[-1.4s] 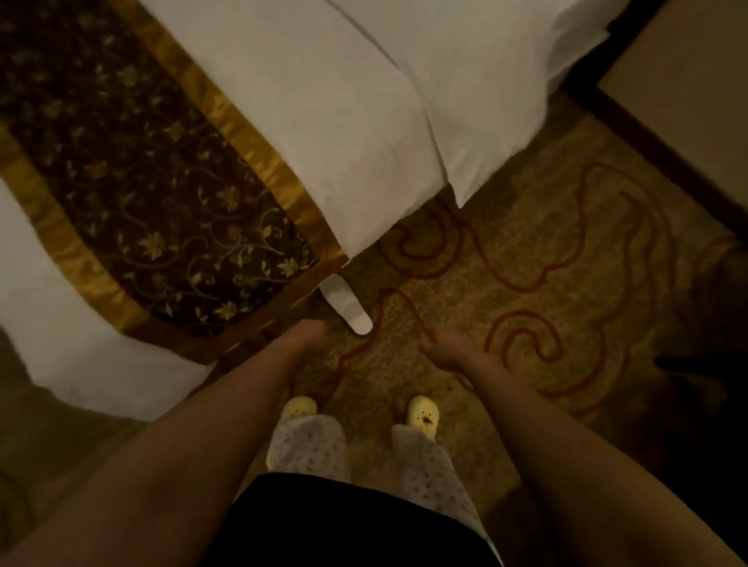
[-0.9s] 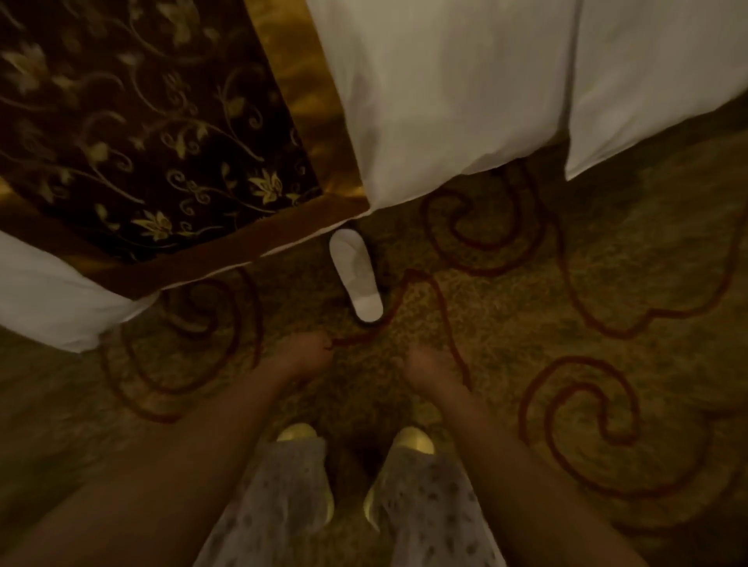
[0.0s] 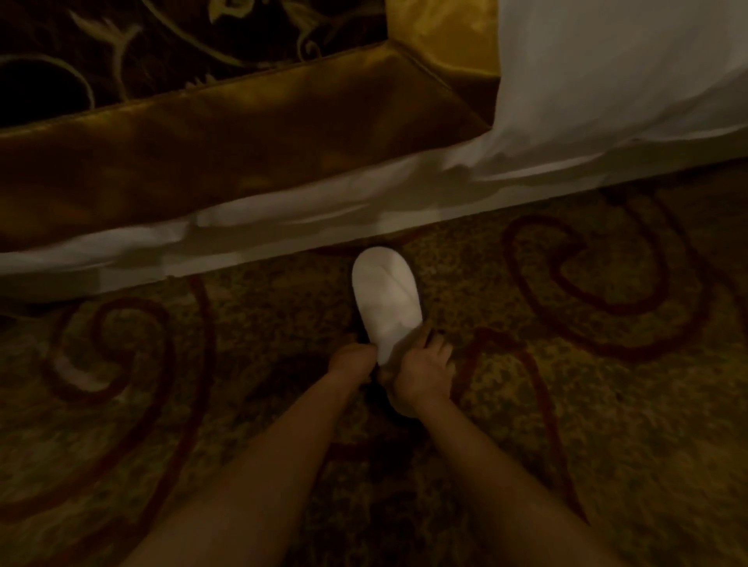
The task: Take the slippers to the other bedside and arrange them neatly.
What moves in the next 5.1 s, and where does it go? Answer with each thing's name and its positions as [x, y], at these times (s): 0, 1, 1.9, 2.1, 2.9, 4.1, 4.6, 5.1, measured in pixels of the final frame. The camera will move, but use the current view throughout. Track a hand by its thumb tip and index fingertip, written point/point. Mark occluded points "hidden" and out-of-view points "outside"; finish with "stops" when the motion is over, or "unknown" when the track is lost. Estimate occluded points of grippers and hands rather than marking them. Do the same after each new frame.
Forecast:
white slipper with dark trim: [393, 327] [432, 311] [440, 328] [440, 328] [438, 318] [436, 293] [444, 330] [445, 325]
white slipper with dark trim: hidden [368, 339] [379, 294] [399, 340] [342, 356] stops
left hand: [376, 346]/[372, 347] [350, 331]/[348, 327] [346, 342]/[353, 322] [325, 340]/[356, 316] [315, 341]/[300, 329] [406, 339]/[386, 322] [393, 381]/[356, 320] [394, 388]/[351, 327]
right hand: [370, 372]/[431, 319] [403, 339]/[461, 301] [412, 288]/[383, 323] [399, 327]/[386, 329] [415, 342]/[462, 312] [448, 307]/[463, 312] [470, 338]/[486, 322] [424, 358]/[463, 312]

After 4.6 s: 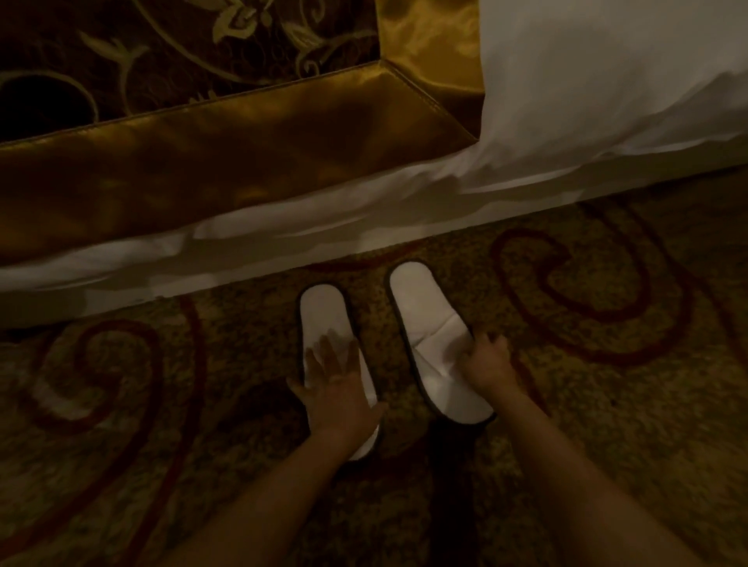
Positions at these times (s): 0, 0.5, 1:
right hand: [465, 349]/[480, 333] [419, 371]/[456, 324] [429, 360]/[474, 326]

